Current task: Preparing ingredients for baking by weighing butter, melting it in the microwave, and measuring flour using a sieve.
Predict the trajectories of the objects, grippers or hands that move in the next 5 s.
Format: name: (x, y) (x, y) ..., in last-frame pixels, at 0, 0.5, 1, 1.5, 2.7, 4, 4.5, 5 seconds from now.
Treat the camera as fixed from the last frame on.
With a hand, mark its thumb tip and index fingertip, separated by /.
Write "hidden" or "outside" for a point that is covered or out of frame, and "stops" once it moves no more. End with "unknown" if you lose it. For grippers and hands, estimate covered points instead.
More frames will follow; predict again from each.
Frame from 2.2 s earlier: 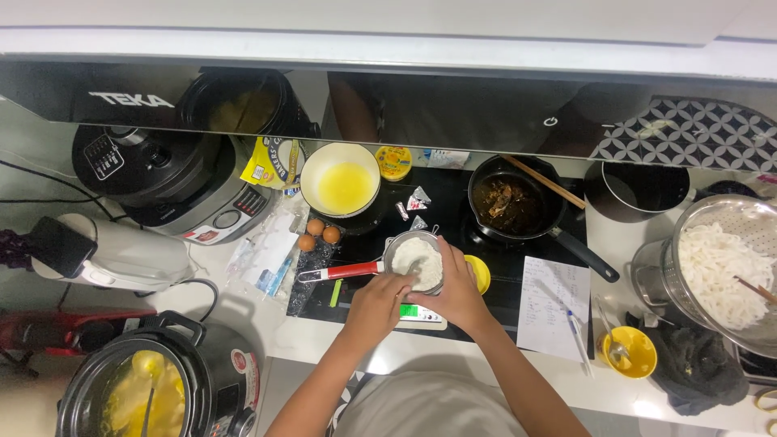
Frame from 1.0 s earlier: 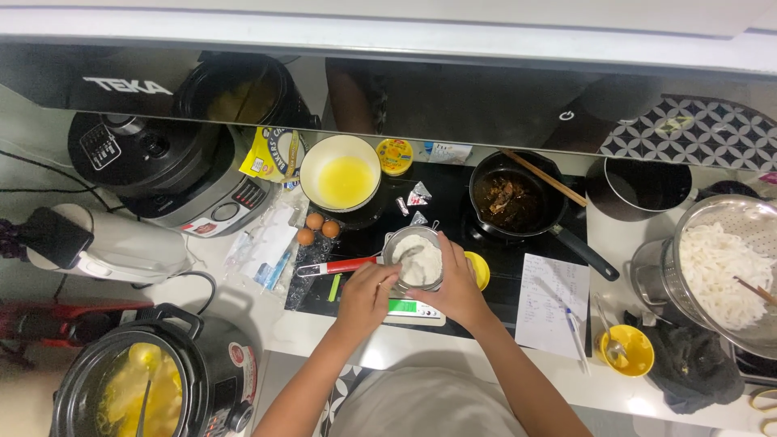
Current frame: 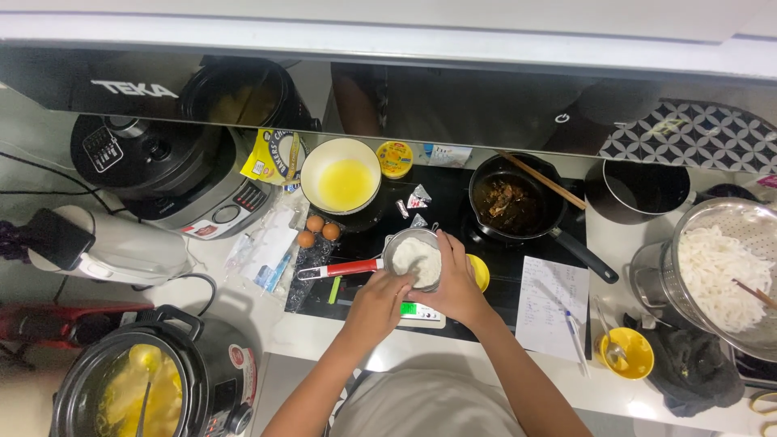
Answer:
metal sifting spoon: (413, 266) (409, 269) (411, 268) (401, 260) (400, 262) (404, 256) (407, 260) (399, 249)
left hand: (406, 288)/(408, 275) (403, 289)/(409, 275) (404, 291)/(409, 279) (396, 280)/(399, 262) (385, 259)/(395, 259) (389, 252)/(394, 257) (402, 281)/(405, 273) (384, 272)/(386, 264)
right hand: (409, 298)/(441, 231) (406, 304)/(423, 227) (410, 299)/(416, 226) (409, 293)/(419, 225) (405, 291)/(418, 226) (406, 291)/(417, 224) (403, 289)/(425, 218) (406, 289)/(426, 218)

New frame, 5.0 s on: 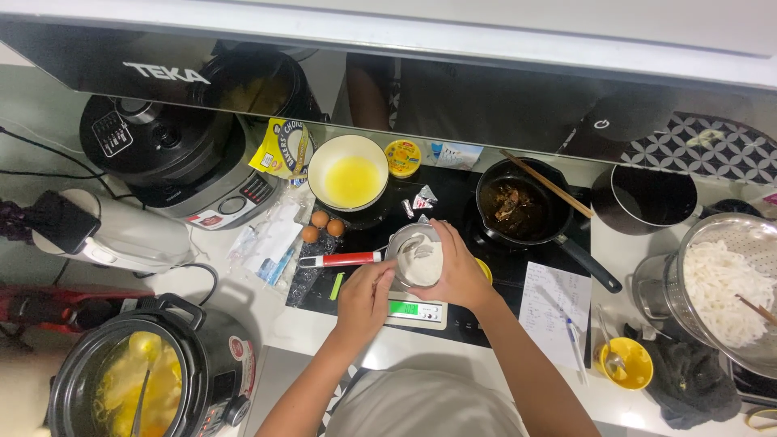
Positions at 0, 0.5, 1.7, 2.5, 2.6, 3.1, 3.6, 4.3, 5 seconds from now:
metal sifting spoon: (407, 250) (419, 259) (413, 251) (416, 247) (415, 246) (421, 259) (419, 260) (414, 248) (396, 268)
left hand: (391, 272)/(393, 264) (408, 292)/(407, 283) (385, 245)/(390, 246) (395, 248)/(395, 251) (398, 255)/(403, 250) (410, 276)/(410, 271) (413, 273)/(415, 266) (394, 262)/(399, 251) (375, 259)/(381, 262)
right hand: (411, 290)/(434, 219) (411, 290)/(431, 223) (413, 293)/(436, 224) (412, 294)/(437, 224) (412, 294)/(437, 223) (416, 294)/(446, 221) (421, 292)/(440, 227) (422, 297)/(444, 231) (432, 267)/(446, 247)

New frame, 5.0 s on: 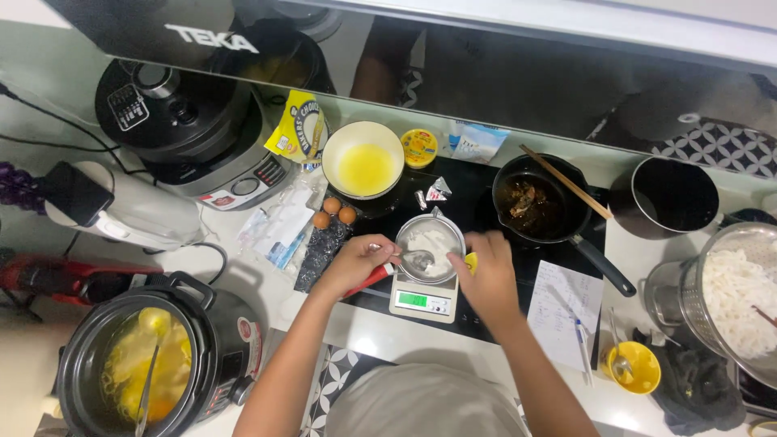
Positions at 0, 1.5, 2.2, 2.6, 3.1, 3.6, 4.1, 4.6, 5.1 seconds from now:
metal sifting spoon: (412, 259) (426, 251) (425, 249) (426, 255) (429, 256) (423, 255) (426, 250) (427, 259) (424, 258)
left hand: (391, 249)/(397, 252) (414, 282)/(418, 269) (413, 279)/(417, 265) (409, 274)/(416, 260) (411, 276)/(414, 266) (416, 279)/(418, 268) (413, 279)/(415, 261) (390, 261)/(397, 258) (397, 257)/(405, 259)
right hand: (449, 260)/(465, 241) (459, 302)/(456, 324) (459, 298)/(458, 319) stops

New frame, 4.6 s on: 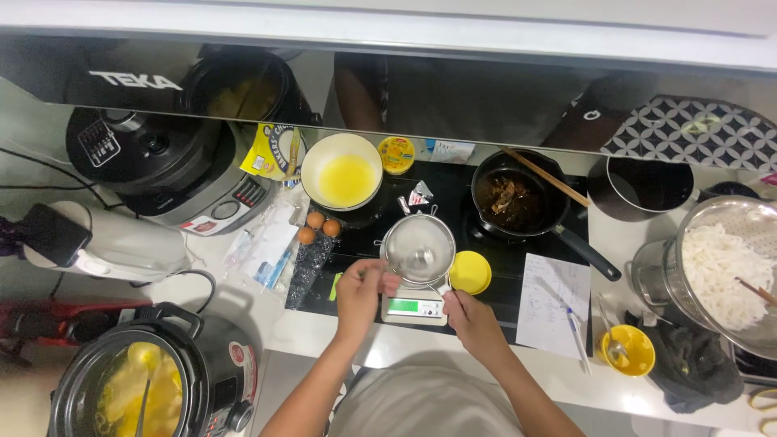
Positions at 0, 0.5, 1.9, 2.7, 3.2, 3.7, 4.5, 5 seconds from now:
metal sieve with red handle: (420, 249) (419, 248) (418, 242) (416, 246) (418, 245) (418, 242) (414, 245) (435, 226)
metal sifting spoon: (413, 260) (410, 259) (398, 246) (403, 243) (401, 246) (415, 257) (413, 253) (434, 236)
left hand: (376, 265)/(384, 262) (383, 261)/(391, 262) (392, 279)/(395, 267) (386, 286)/(386, 267) (364, 263)/(377, 254) (405, 289)/(396, 279) (413, 301)/(417, 288) (390, 280)/(381, 301)
right hand: (448, 293)/(447, 313) (448, 293)/(448, 314) (447, 291)/(446, 311) (447, 294)/(445, 315) (445, 292)/(440, 313) (446, 290)/(437, 310) (439, 295)/(430, 312) (449, 295)/(457, 297)

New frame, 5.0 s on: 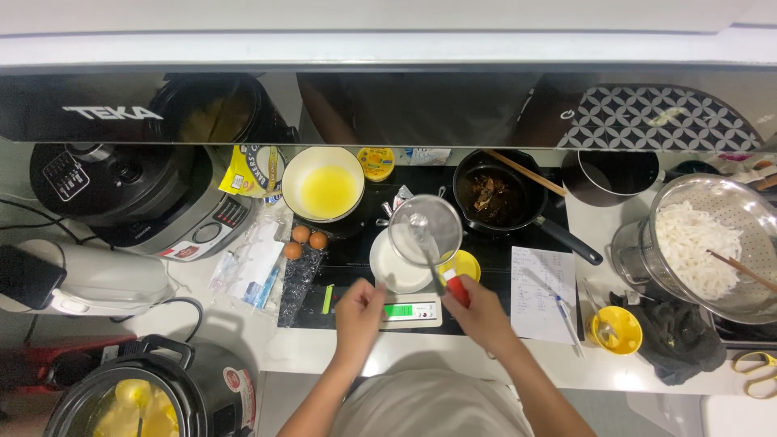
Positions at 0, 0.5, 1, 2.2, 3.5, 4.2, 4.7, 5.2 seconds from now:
metal sieve with red handle: (425, 231) (408, 255) (406, 259) (470, 258) (589, 213) (578, 218) (572, 219) (572, 219)
metal sifting spoon: (425, 240) (411, 262) (407, 264) (471, 262) (586, 219) (576, 220) stops
small white flour bowl: (399, 261) (405, 264) (405, 266) (473, 265) (591, 217) (579, 222) (571, 223) (571, 223)
round yellow lid: (463, 267) (463, 267) (463, 267) (463, 267) (463, 267) (463, 267) (478, 267) (437, 221)
blue and white pen: (568, 324) (568, 324) (568, 324) (550, 299) stops
left hand: (386, 288)/(380, 310) (377, 284)/(383, 277) (389, 288)/(385, 265) (441, 280)/(448, 259) (554, 237)/(562, 222) (564, 242)/(545, 219) (474, 287)/(478, 244) (446, 245)/(414, 201)
right hand: (446, 297)/(454, 299) (440, 309)/(447, 303) (431, 310)/(444, 308) (569, 297)/(568, 287) (601, 330)/(599, 314) (612, 346)/(612, 319) (569, 329)/(562, 308) (506, 325)/(498, 311)

